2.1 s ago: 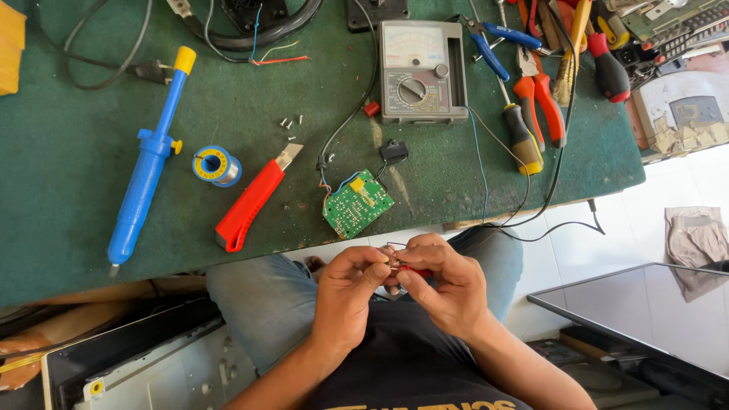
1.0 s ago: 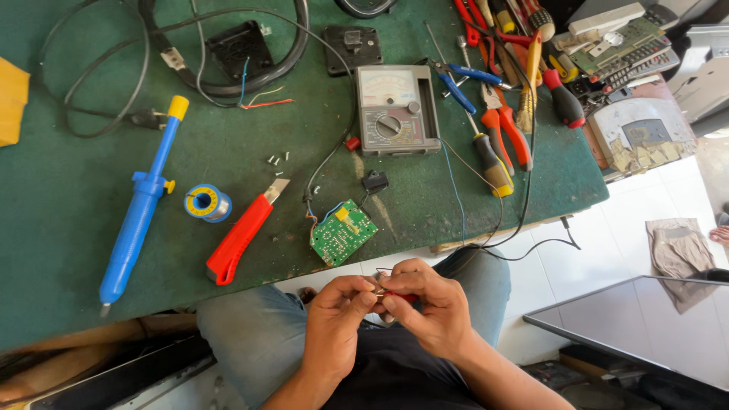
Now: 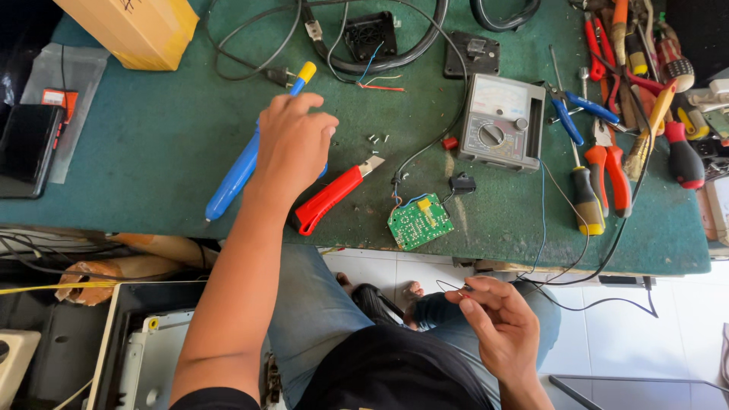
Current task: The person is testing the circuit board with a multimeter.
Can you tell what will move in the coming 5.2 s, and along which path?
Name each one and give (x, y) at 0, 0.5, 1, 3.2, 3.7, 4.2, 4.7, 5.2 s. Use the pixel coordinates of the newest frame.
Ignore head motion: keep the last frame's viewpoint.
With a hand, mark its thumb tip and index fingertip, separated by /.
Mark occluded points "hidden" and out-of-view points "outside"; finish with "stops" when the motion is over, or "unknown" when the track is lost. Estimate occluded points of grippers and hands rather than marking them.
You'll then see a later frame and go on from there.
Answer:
green circuit board: (419, 221) (419, 221) (418, 220) (420, 219) (420, 219) (420, 219) (428, 222) (440, 217)
orange-handled soldering iron: hidden hidden hidden hidden (569, 306) (534, 296) (492, 264) (495, 246)
tiny dark electronic component: (365, 188) (334, 146) stops
left hand: (327, 130)/(335, 132) (402, 254)/(390, 209) (404, 246)/(393, 232) (406, 246)/(382, 222) (294, 179)/(288, 164) (381, 232)/(401, 199) (404, 231)/(409, 214) (416, 243)/(416, 234)
right hand: (465, 302)/(470, 285) (441, 309)/(442, 291) (444, 315)/(443, 300) outside (580, 319)/(578, 308) (532, 298)/(542, 290) (451, 276)/(475, 263) (452, 244)/(485, 246)

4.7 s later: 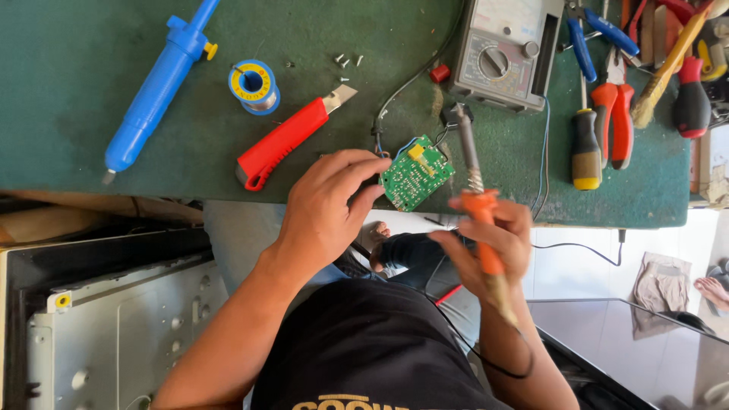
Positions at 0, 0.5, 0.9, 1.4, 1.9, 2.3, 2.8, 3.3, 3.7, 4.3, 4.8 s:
green circuit board: (416, 173) (428, 167) (423, 171) (400, 188) (383, 195) (372, 195) stops
orange-handled soldering iron: (483, 222) (490, 202) (482, 207) (444, 229) (474, 246) (458, 244) (454, 239) stops
left hand: (382, 182)/(390, 161) (398, 199)/(399, 189) (415, 197)/(412, 188) (376, 221)/(383, 221) (368, 226)/(360, 217) (352, 226)/(346, 212) stops
right hand: (434, 233)/(464, 221) (438, 197)/(479, 202) (431, 203)/(470, 208) (401, 231)/(428, 229) (467, 270)/(470, 234) (450, 250)/(457, 235) (445, 238)/(452, 230) (439, 242)/(445, 232) stops

